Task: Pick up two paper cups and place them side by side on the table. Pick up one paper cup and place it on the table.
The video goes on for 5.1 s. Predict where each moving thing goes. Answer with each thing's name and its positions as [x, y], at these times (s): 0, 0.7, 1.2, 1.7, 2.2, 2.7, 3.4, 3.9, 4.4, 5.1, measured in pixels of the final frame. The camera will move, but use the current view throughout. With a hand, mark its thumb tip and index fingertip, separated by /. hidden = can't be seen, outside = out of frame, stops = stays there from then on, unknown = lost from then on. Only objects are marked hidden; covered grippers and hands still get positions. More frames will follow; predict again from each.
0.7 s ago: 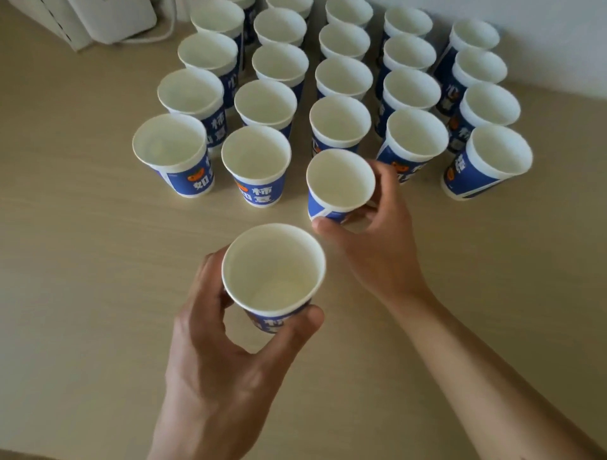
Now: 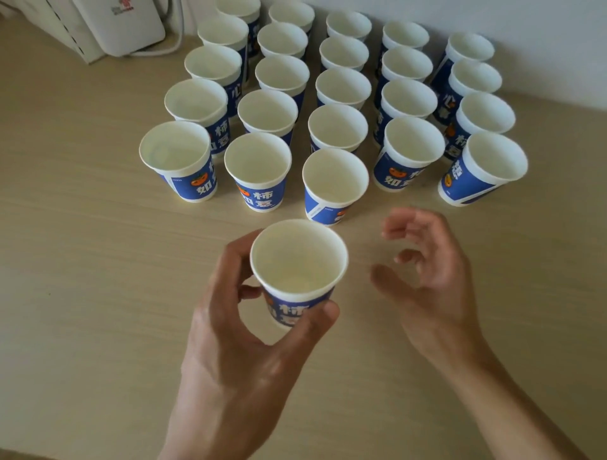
blue and white paper cup: [299, 271] [427, 226] [412, 199] [407, 203] stops
left hand: [336, 320]/[289, 238] [440, 314]/[374, 216] [413, 315]/[356, 228] [455, 367]/[375, 257] unknown
right hand: [369, 272]/[392, 214] [400, 256]/[433, 201] [386, 225]/[427, 185] [443, 259]/[495, 213] unknown

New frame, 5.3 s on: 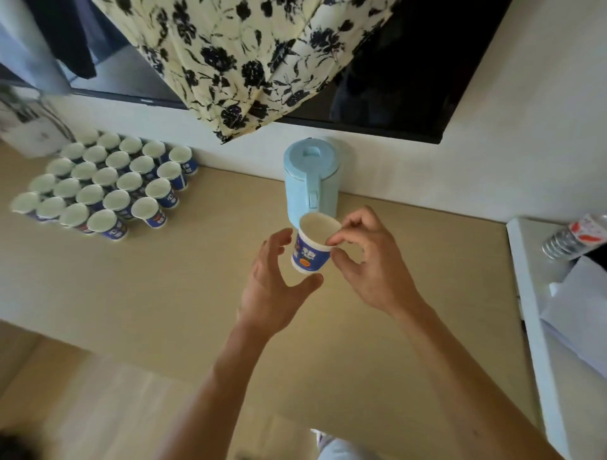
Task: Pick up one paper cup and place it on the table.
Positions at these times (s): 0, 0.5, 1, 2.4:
blue and white paper cup: [314, 243] [60, 337] outside [104, 240]
left hand: [319, 278]/[294, 234] [97, 372]/[66, 326] [4, 386]/outside [20, 246]/[36, 244]
right hand: [335, 250]/[331, 246] [12, 413]/[93, 279] outside [97, 247]/[117, 238]

